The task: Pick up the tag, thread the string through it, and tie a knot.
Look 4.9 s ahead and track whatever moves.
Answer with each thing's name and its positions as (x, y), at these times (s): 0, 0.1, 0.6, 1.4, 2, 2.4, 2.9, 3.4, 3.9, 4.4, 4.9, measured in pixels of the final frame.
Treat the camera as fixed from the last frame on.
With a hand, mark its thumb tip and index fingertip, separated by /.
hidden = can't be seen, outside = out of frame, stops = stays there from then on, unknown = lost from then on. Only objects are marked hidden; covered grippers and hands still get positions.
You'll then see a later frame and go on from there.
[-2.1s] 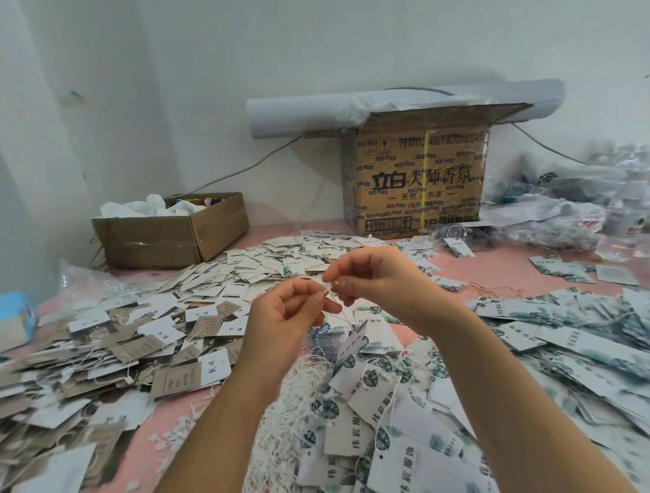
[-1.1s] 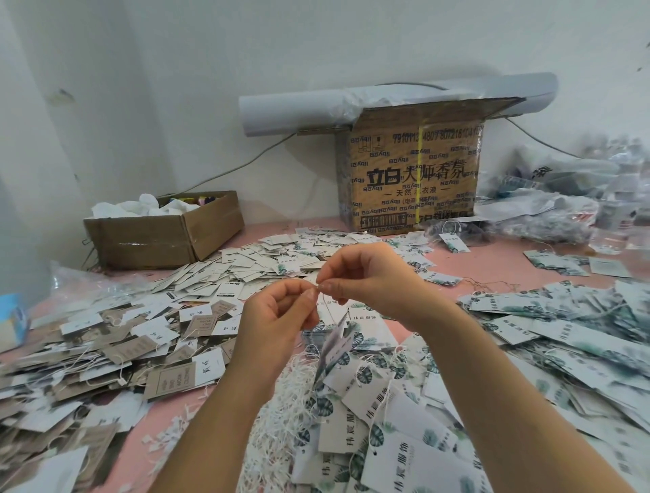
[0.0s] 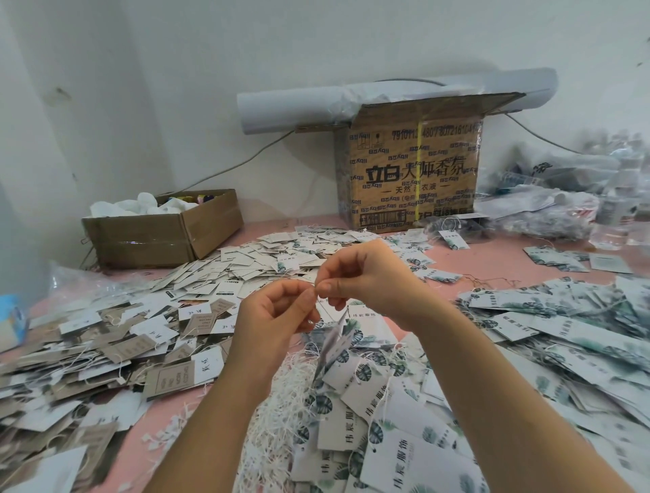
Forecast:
white leaf-print tag: (334, 346) (334, 346) (326, 324) (313, 310) (385, 374) (385, 405) stops
white leaf-print tag: hidden hidden hidden hidden hidden hidden hidden (327, 309) (327, 309) (328, 307) (275, 293)
white string: (322, 303) (319, 302) (326, 287) (306, 276) hidden hidden hidden hidden hidden hidden hidden
white string: hidden hidden hidden hidden (302, 356) (320, 325) (305, 299) (362, 249) (361, 268) (361, 285) (360, 299)
left hand: (316, 294)/(320, 290) (314, 297)/(315, 290) (350, 318)/(329, 295) (297, 277)/(293, 279) (304, 355)/(307, 346) (301, 321)/(306, 321) (303, 279)/(313, 300) (312, 303)/(313, 329) (303, 335)/(298, 349) (302, 329)/(300, 331) (280, 294)/(279, 319)
right hand: (313, 293)/(315, 289) (310, 294)/(310, 292) (318, 259)/(319, 266) (301, 283)/(302, 284) (369, 344)/(371, 348) (341, 315)/(334, 318) (307, 293)/(297, 280) (373, 234)/(374, 232) (336, 311)/(362, 325) (344, 308)/(346, 321) (368, 293)/(364, 306)

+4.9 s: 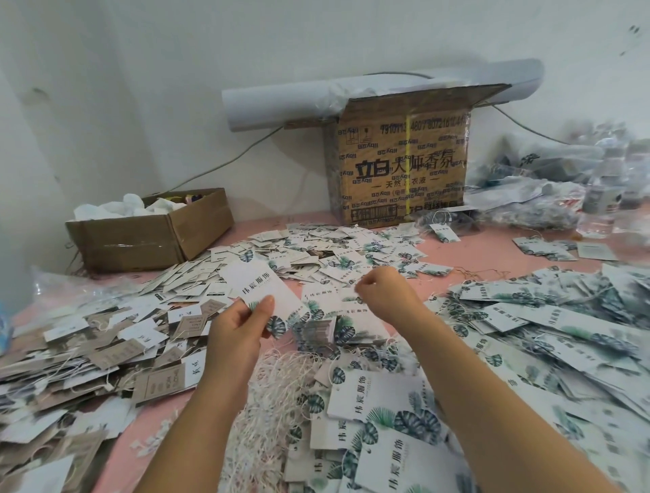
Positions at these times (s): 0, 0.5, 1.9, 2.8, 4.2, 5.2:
white leaf-print tag: (263, 293) (280, 298) (288, 310) (284, 327) (295, 335) (272, 316)
white leaf-print tag: (361, 321) (359, 318) (355, 265) (291, 329) (296, 336) (273, 316)
white string: (351, 296) hidden hidden hidden (299, 283) (300, 275)
left hand: (269, 294)/(269, 319) (284, 300)/(282, 327) (286, 308)/(291, 328) (270, 295)/(274, 306) (290, 289)/(298, 280) (248, 286)/(245, 285)
right hand: (358, 289)/(355, 302) (347, 327)/(380, 325) (364, 271)/(368, 279) (308, 317)/(312, 323) (297, 276)/(295, 276) (337, 262)/(343, 276)

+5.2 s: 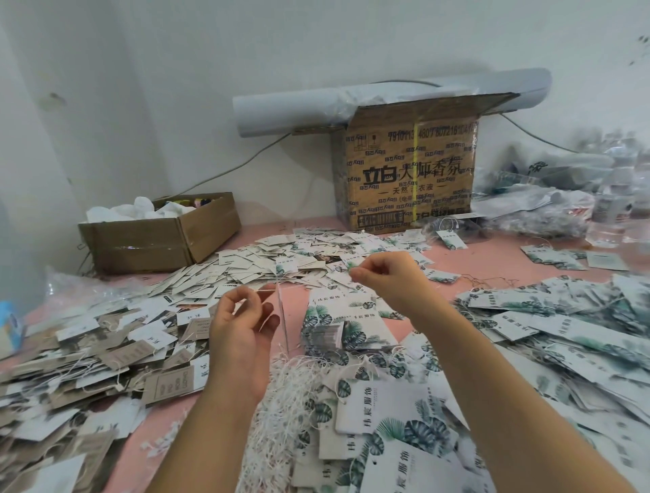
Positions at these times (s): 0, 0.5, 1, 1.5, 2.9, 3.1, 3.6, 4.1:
white leaf-print tag: (283, 320) (281, 347) (307, 357) (310, 351) (316, 332) (307, 325) (304, 322) (367, 378)
white leaf-print tag: (284, 320) (283, 347) (310, 358) (311, 352) (318, 332) (308, 325) (306, 322) (367, 376)
white string: (310, 280) (312, 284) (313, 307) (312, 303) (318, 289) (325, 284) (313, 272) hidden
left hand: (259, 290)/(257, 289) (269, 293)/(267, 286) (308, 301)/(300, 297) (311, 298)/(300, 299) (317, 328)/(312, 320) (303, 307)/(302, 302) (295, 291)/(291, 287) (283, 335)/(287, 337)
right hand: (347, 268)/(352, 281) (355, 265)/(350, 266) (308, 297)/(304, 298) (308, 291)/(312, 295) (326, 259)/(324, 261) (331, 261)/(330, 264) (312, 278)/(299, 297) (355, 347)/(359, 351)

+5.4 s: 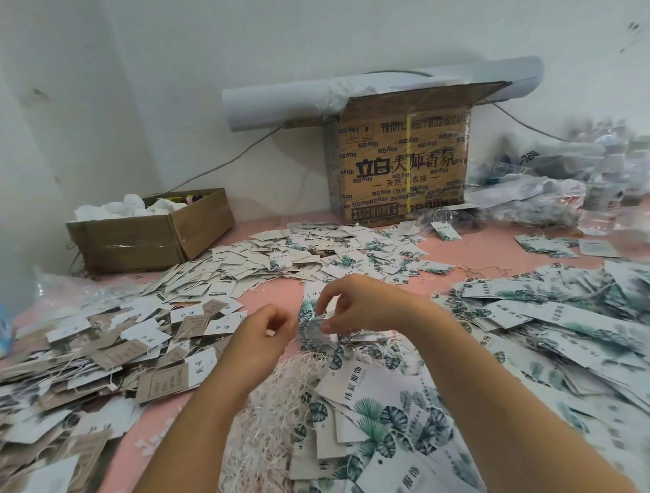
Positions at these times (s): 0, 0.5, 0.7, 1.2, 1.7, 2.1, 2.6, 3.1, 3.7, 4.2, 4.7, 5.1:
white leaf-print tag: hidden (321, 301) (321, 301) (321, 301) (303, 306) (290, 320) (292, 323) (291, 323) (290, 323) (292, 325) stops
white leaf-print tag: hidden hidden hidden hidden hidden (361, 316) (361, 316) (357, 310) (356, 307) (356, 284) (315, 319) (307, 325)
white string: (308, 322) (320, 295) (345, 269) hidden hidden hidden hidden hidden hidden hidden hidden hidden
left hand: (293, 317)/(298, 326) (297, 306)/(303, 320) (301, 319)/(309, 329) (319, 336)/(312, 302) (296, 316)/(301, 296) (289, 331)/(289, 318) (292, 333)/(289, 321) (290, 333)/(287, 322) (290, 333)/(287, 321) (294, 329)/(279, 313) (311, 324)/(272, 296) (288, 295)/(284, 288)
right hand: (315, 326)/(315, 316) (346, 283)/(332, 279) (353, 273)/(342, 267) (339, 304)/(348, 320) (321, 315)/(329, 325) (371, 294)/(389, 305) (350, 323)/(384, 322) (351, 321)/(379, 318) (350, 321)/(376, 313) (361, 281)/(372, 299) (316, 315)/(328, 326) (313, 319)/(322, 328)

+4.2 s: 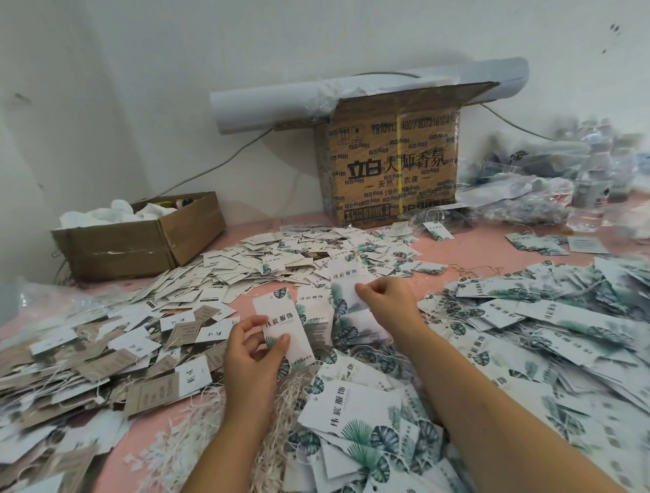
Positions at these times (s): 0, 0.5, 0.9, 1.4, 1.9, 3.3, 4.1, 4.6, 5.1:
white leaf-print tag: (285, 330) (291, 326) (290, 330) (290, 324) (299, 324) (298, 340) (312, 326) (300, 336) (271, 332)
white leaf-print tag: (349, 287) (308, 324) (300, 330) (293, 324) (301, 324) (300, 340) (315, 326) (303, 336) (275, 332)
white string: hidden hidden hidden (310, 283) (306, 286) (292, 284) (290, 282) (284, 294) (291, 278)
left hand: (287, 335)/(271, 318) (304, 329)/(264, 302) (280, 300)/(276, 292) (274, 294)/(273, 316) (280, 294)/(287, 309) (278, 286)/(290, 305) (272, 295)/(292, 286) (257, 287)/(272, 295) (225, 294)/(233, 295)
right hand: (355, 283)/(365, 302) (309, 319)/(322, 330) (306, 324)/(315, 332) (319, 274)/(319, 270) (300, 288)/(307, 292) (290, 280)/(292, 283) (290, 280)/(290, 285) (290, 290)/(298, 296) (341, 257)/(331, 268)

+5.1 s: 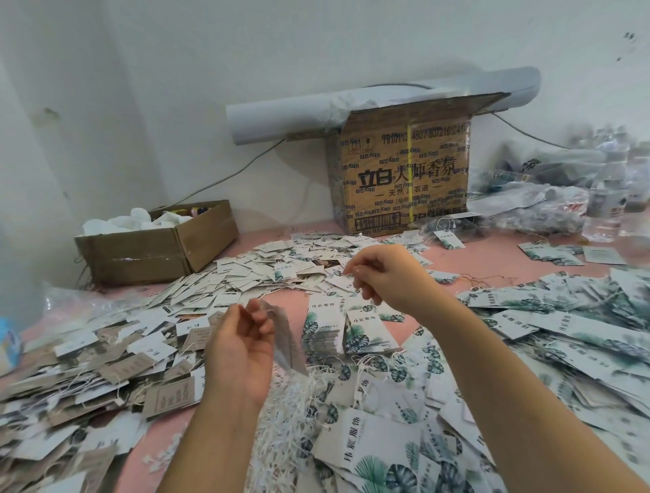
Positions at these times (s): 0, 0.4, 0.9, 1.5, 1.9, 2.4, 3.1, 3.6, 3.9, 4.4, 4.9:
white leaf-print tag: (284, 338) (290, 357) (305, 351) (312, 362) (313, 362) (314, 361) (322, 329) (327, 324) (320, 314) (363, 363) (385, 396)
white leaf-print tag: (288, 338) (296, 357) (308, 351) (314, 362) (315, 362) (316, 361) (323, 329) (328, 324) (321, 314) (363, 362) (385, 396)
white string: (305, 287) (302, 299) (308, 302) (314, 312) (316, 311) (315, 314) (320, 293) (334, 278) (324, 270) hidden hidden
left hand: (241, 301)/(249, 302) (285, 295)/(289, 285) (299, 296)/(298, 284) (306, 294)/(313, 297) (308, 296)/(318, 304) (309, 296)/(313, 298) (342, 325)/(319, 305) (319, 314)/(315, 298) (306, 297)/(294, 288) (274, 331)/(279, 330) (282, 375)/(284, 371)
right hand: (353, 266)/(344, 277) (314, 288)/(312, 292) (301, 291)/(302, 295) (302, 289)/(303, 292) (306, 300)/(310, 294) (303, 303)/(307, 299) (319, 261)/(322, 266) (342, 280)/(338, 278) (327, 271)/(317, 299) (362, 340)/(356, 343) (377, 375)/(365, 370)

